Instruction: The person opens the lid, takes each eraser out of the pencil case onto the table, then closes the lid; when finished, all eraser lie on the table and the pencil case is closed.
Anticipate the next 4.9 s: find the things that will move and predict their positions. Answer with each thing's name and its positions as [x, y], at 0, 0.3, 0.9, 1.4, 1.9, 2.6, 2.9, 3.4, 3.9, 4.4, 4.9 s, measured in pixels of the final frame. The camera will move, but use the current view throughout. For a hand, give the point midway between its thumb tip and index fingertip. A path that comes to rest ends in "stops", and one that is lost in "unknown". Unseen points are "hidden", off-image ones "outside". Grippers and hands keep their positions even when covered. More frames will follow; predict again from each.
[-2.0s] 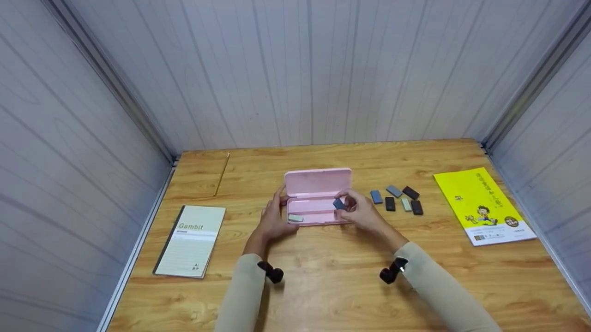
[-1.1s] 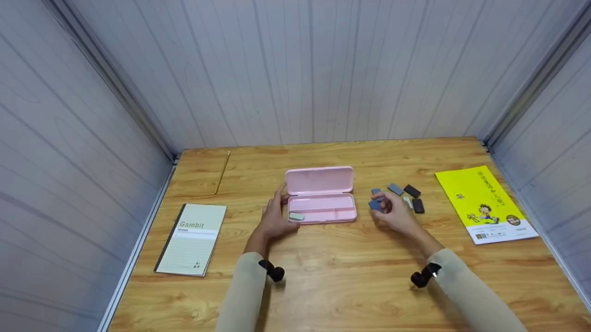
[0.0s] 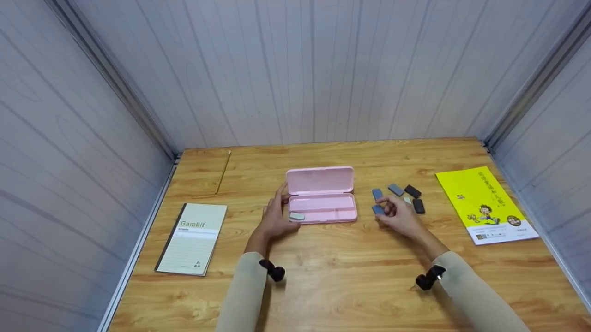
right hand: [373, 207] [372, 206] [354, 207] [339, 204] [325, 205] [302, 212] [300, 215] [295, 216] stops

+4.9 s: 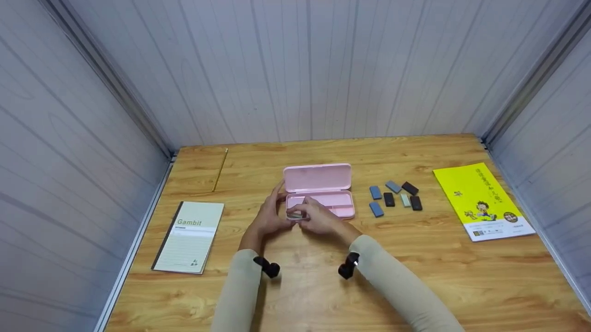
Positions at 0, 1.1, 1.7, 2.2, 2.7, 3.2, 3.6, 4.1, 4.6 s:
pale green eraser: [295, 216] [297, 210] [309, 207] [334, 202] [362, 202] [387, 209] [391, 215] stops
right hand: [291, 217] [294, 208] [305, 205] [331, 201] [359, 200] [384, 208] [387, 214] [390, 212] [389, 201]

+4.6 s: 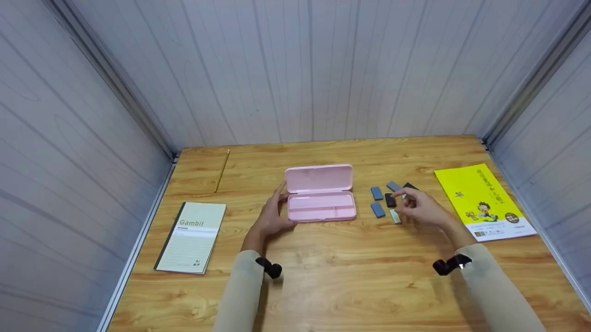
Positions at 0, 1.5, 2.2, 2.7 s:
pink pencil case: [320, 194] [320, 194] [321, 204] [321, 206]
right hand: [390, 202] [350, 173] [343, 196] [340, 207]

